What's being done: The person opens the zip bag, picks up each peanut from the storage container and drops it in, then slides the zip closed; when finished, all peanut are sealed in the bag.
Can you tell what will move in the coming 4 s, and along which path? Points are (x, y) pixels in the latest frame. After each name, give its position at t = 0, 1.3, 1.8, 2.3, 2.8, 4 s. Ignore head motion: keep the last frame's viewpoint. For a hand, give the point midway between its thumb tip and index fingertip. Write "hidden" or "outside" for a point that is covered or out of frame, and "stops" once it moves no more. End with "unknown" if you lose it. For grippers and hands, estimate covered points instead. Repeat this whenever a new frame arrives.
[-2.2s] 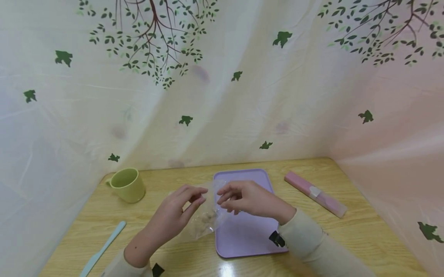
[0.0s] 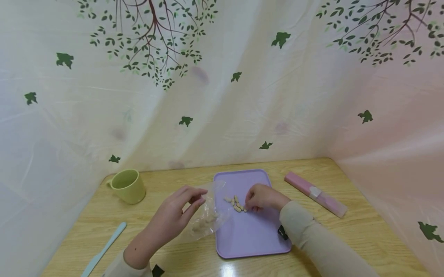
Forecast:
peanut in shell: (246, 209) (240, 194) (221, 200) hidden hidden hidden
right hand: (247, 207) (242, 192) (224, 199) (226, 196) (237, 184) (241, 193)

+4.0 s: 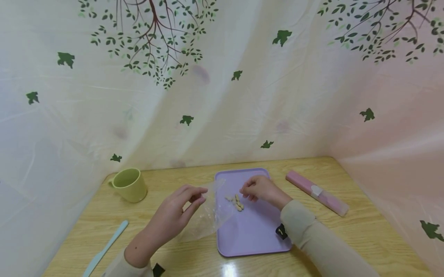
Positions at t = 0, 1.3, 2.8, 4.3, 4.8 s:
peanut in shell: (241, 205) (240, 206) (230, 192) hidden hidden
right hand: (242, 192) (242, 209) (234, 195) (237, 188) (239, 189)

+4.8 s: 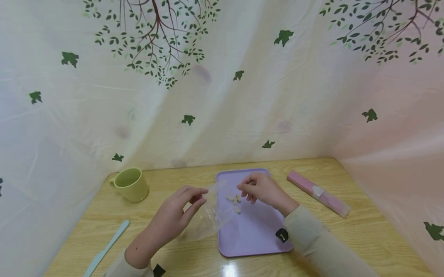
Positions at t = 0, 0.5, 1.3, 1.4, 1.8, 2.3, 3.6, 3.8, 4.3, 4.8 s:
peanut in shell: (237, 210) (237, 210) (237, 211) (237, 211) (240, 200) (236, 189) hidden hidden hidden hidden
right hand: (240, 189) (239, 205) (240, 212) (240, 212) (241, 200) (237, 191) (235, 181) (239, 177) (239, 186) (241, 199)

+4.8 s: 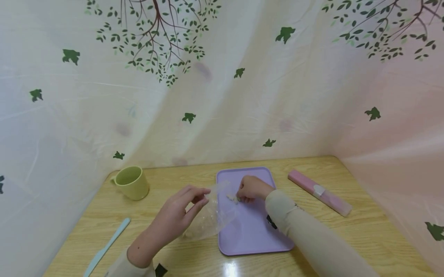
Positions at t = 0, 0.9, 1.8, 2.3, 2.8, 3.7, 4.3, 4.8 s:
peanut in shell: (239, 198) (238, 195) (231, 187) hidden hidden hidden hidden hidden
right hand: (240, 197) (241, 196) (232, 186) (225, 196) (234, 184) (237, 186) (238, 198) (237, 200)

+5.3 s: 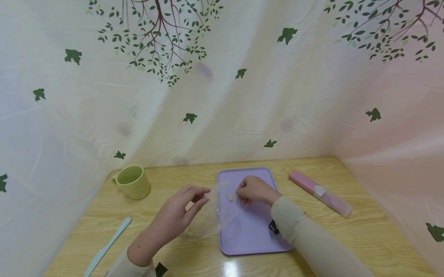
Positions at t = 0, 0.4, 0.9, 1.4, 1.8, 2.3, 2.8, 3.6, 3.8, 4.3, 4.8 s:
peanut in shell: (238, 196) (246, 183) (233, 190) hidden hidden hidden hidden hidden hidden hidden hidden
peanut in shell: (230, 198) (230, 198) (230, 198) (230, 198) (230, 198) (230, 198) (230, 198) (231, 197) (232, 194) (235, 172) (230, 185)
right hand: (240, 195) (246, 179) (234, 191) (228, 197) (235, 186) (239, 175) (233, 188) (234, 198) (232, 195) (234, 175) (231, 188)

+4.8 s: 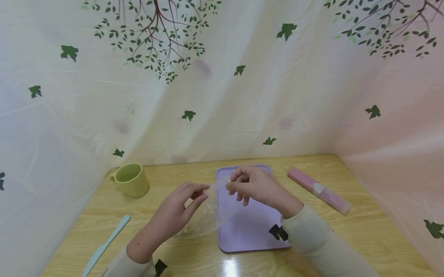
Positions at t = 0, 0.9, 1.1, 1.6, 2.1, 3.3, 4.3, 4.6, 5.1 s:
clear plastic zip bag: (206, 211) (204, 209) (200, 206) (196, 203) (196, 200) (196, 209) (193, 213) (194, 214) (196, 216)
left hand: (208, 193) (206, 190) (204, 187) (200, 183) (192, 170) (173, 171) (163, 179) (164, 181) (183, 193)
right hand: (230, 186) (230, 188) (230, 191) (223, 213) (224, 206) (231, 192) (231, 193) (231, 192) (219, 197)

